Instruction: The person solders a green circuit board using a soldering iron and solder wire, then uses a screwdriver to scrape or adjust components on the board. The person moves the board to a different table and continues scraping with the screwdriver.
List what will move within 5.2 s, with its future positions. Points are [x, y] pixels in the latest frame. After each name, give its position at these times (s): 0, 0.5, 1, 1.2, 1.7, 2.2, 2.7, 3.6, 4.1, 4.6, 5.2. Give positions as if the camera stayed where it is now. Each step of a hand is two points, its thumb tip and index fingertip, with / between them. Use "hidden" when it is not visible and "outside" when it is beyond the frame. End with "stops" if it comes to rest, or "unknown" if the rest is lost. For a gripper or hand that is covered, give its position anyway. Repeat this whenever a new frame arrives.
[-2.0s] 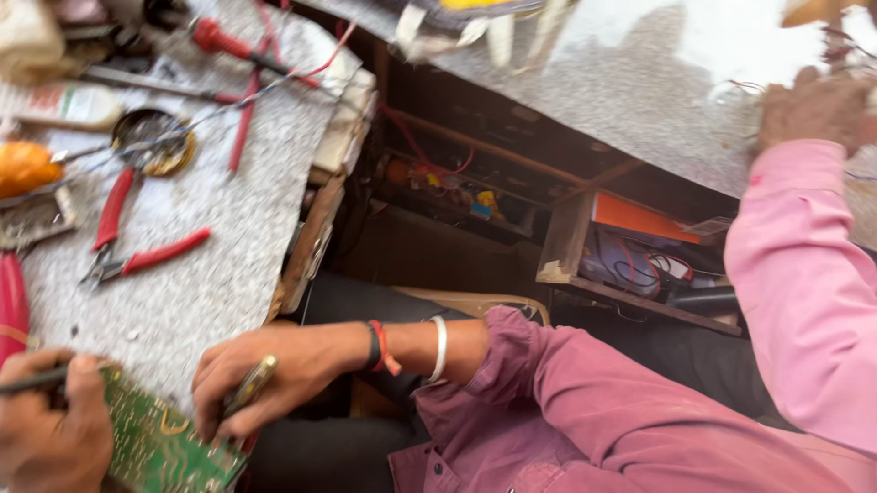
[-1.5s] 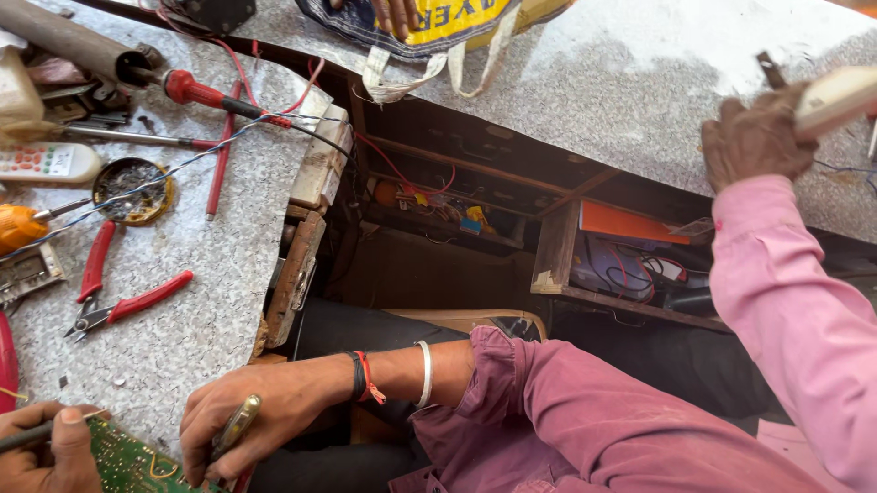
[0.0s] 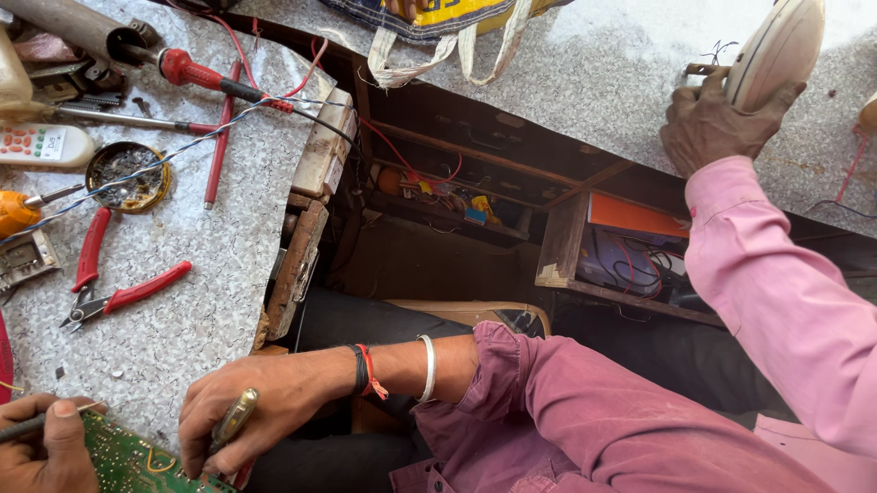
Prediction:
green circuit board: [126, 463] [126, 455] [130, 454] [132, 453] [133, 455] [139, 461] [141, 465] [150, 472] [160, 473] [160, 474] [198, 452]
clear-handled tester screwdriver: [230, 425] [232, 422] [237, 418] [238, 419] [240, 419] [245, 422] [246, 424] [250, 425] [255, 423] [257, 421] [281, 387]
black probe with cable: [21, 429] [26, 428] [26, 425] [28, 425] [29, 426] [33, 429] [36, 431] [40, 430] [39, 432] [39, 431] [71, 380]
left hand: [64, 400]/[74, 418] [70, 393]/[89, 418] [75, 395]/[90, 416] [75, 395]/[90, 416] [77, 395]/[96, 412] [81, 398]/[99, 416] [81, 399]/[97, 416] [81, 410]/[90, 424] [90, 413]/[91, 421] [94, 413]/[92, 425] [121, 369]/[101, 371]
right hand: [215, 470]/[196, 479] [219, 470]/[198, 478] [221, 466]/[200, 475] [223, 464]/[203, 474] [222, 467]/[204, 475] [232, 468]/[213, 474] [234, 470]/[214, 479] [238, 470]/[217, 480] [241, 470]/[224, 476] [243, 469]/[222, 475] [267, 435]/[245, 431]

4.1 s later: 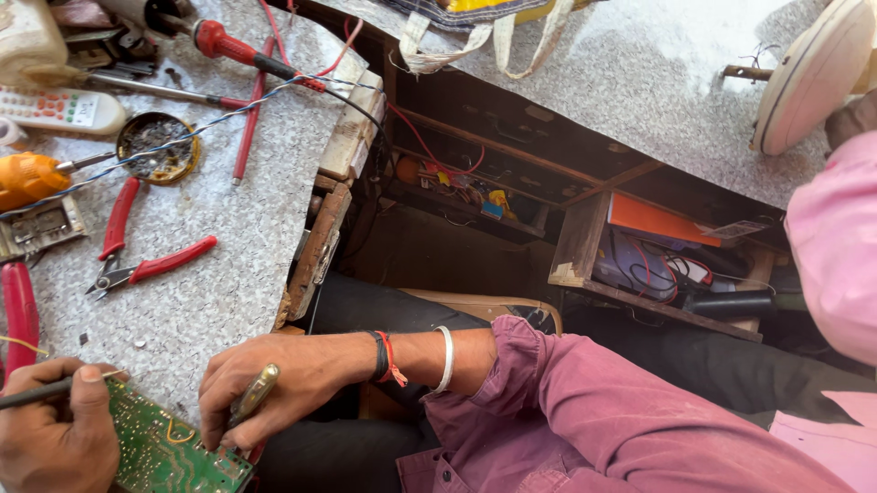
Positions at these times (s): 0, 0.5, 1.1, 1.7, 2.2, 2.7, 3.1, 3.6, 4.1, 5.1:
green circuit board: [153, 442] [153, 443] [192, 423] [205, 405] [207, 405] [208, 406] [208, 405] [213, 400] [215, 392] [211, 378]
clear-handled tester screwdriver: [251, 398] [252, 396] [279, 364] [259, 319] [225, 297] [227, 298] [227, 297] [231, 298] [223, 281] [222, 274]
black probe with cable: [36, 393] [36, 393] [70, 343] [66, 316] [74, 315] [78, 315] [79, 314] [83, 307] [82, 304] [63, 292]
left hand: [87, 378]/[88, 386] [91, 378]/[88, 390] [120, 335]/[100, 336] [132, 318]/[108, 322] [131, 319]/[104, 321] [130, 319]/[107, 322] [134, 317]/[108, 318] [136, 314]/[112, 313] [134, 311]/[111, 311] [123, 301]/[65, 285]
right hand: [234, 444]/[216, 449] [236, 443]/[215, 448] [262, 410]/[240, 405] [227, 358]/[214, 353] [200, 338]/[184, 336] [203, 339]/[187, 339] [201, 334]/[185, 333] [203, 338]/[188, 340] [190, 321]/[178, 317] [193, 308]/[180, 306]

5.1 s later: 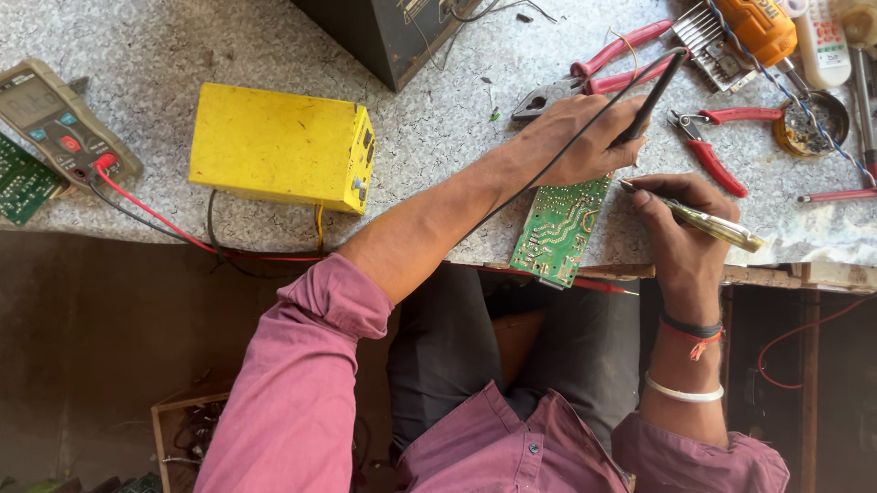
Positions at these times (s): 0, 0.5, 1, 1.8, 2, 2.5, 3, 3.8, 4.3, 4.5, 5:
green circuit board: [563, 222] [558, 224] [516, 225] [491, 169] [488, 168] [478, 172] [478, 175] [477, 178] stops
clear-handled tester screwdriver: [692, 216] [686, 217] [642, 218] [600, 198] stops
black probe with cable: [654, 99] [647, 100] [580, 131] [524, 81] [522, 79] [517, 74] [519, 77] [519, 80] stops
left hand: [648, 144]/[658, 98] [640, 144]/[637, 122] [586, 148]/[580, 136] [551, 115]/[530, 107] [547, 114]/[526, 108] [532, 113]/[515, 113] stops
right hand: [641, 196]/[638, 184] [635, 198]/[633, 185] [607, 204]/[612, 186] [582, 197]/[579, 180] stops

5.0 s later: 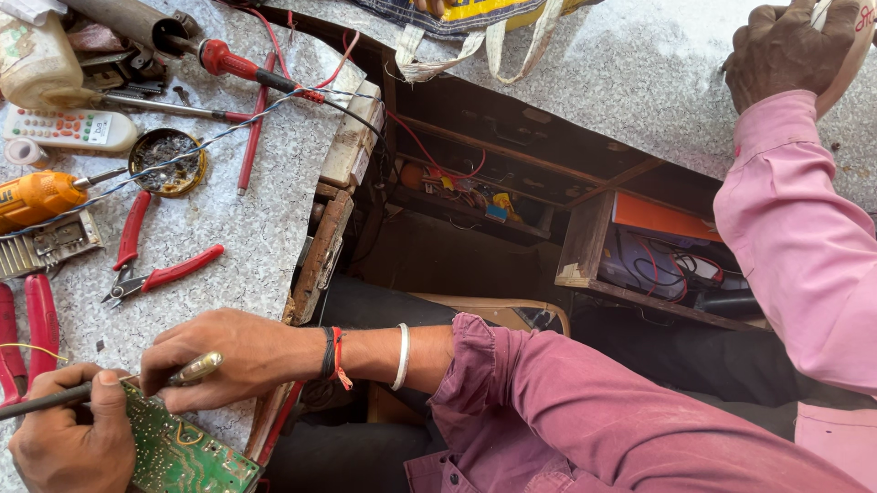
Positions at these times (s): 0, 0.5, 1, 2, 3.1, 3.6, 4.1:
green circuit board: [170, 446] [170, 446] [171, 447] [208, 448] [213, 415] stops
clear-handled tester screwdriver: [189, 371] [189, 371] [190, 372] [217, 338] [226, 316] [220, 302] [192, 291]
black probe with cable: [48, 400] [48, 401] [50, 402] [107, 378] [71, 335] [75, 335] [78, 335]
left hand: [107, 380]/[100, 392] [105, 382]/[100, 392] [107, 380]/[101, 392] [130, 361]/[115, 364] [135, 336]/[111, 336] [134, 336]/[112, 338] [139, 334]/[119, 335]
right hand: [170, 401]/[156, 395] [169, 402]/[156, 394] [169, 403]/[156, 395] [186, 381]/[169, 368] [199, 357]/[188, 357] [187, 349]/[190, 340] [165, 340]/[176, 331]

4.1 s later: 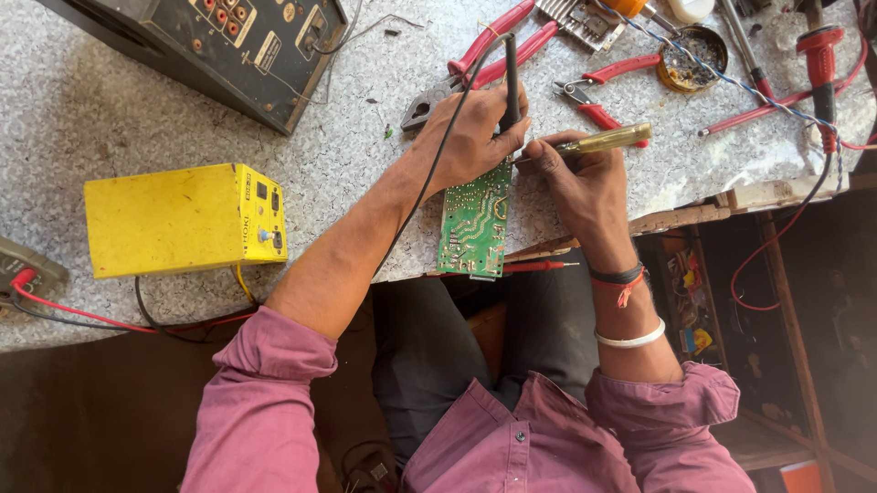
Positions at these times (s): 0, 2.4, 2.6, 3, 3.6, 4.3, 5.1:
green circuit board: [476, 218] [512, 172] [519, 178] [525, 182] [499, 154] stops
clear-handled tester screwdriver: [584, 145] [640, 161] [648, 175] [636, 156] [627, 166] [621, 168] [621, 174]
black probe with cable: [511, 82] [492, 91] [494, 120] [498, 182] [482, 164] [485, 176] [482, 175]
left hand: [529, 125]/[518, 110] [521, 106]/[511, 104] [522, 125]/[519, 121] [529, 166]/[514, 137] [504, 123]/[494, 111] [520, 139]/[502, 115] [523, 138]/[506, 119]
right hand: [532, 147]/[531, 148] [660, 136]/[610, 119] [666, 150]/[615, 136] [634, 146]/[620, 141] [599, 146]/[585, 136] [597, 148]/[581, 146] [584, 149]/[573, 143]

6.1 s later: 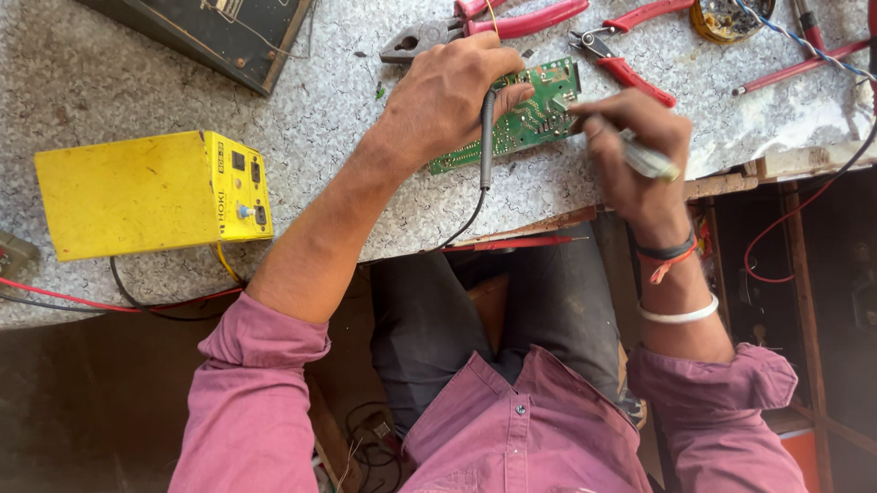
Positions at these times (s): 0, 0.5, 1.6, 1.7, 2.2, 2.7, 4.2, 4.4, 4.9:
right hand: [601, 113]/[585, 106] [601, 114]/[584, 104] [603, 118]/[587, 103] [609, 114]/[594, 101] [606, 120]/[594, 108] [613, 114]/[597, 105] [605, 128]/[590, 114] [607, 127]/[591, 114] [619, 131]/[599, 120]

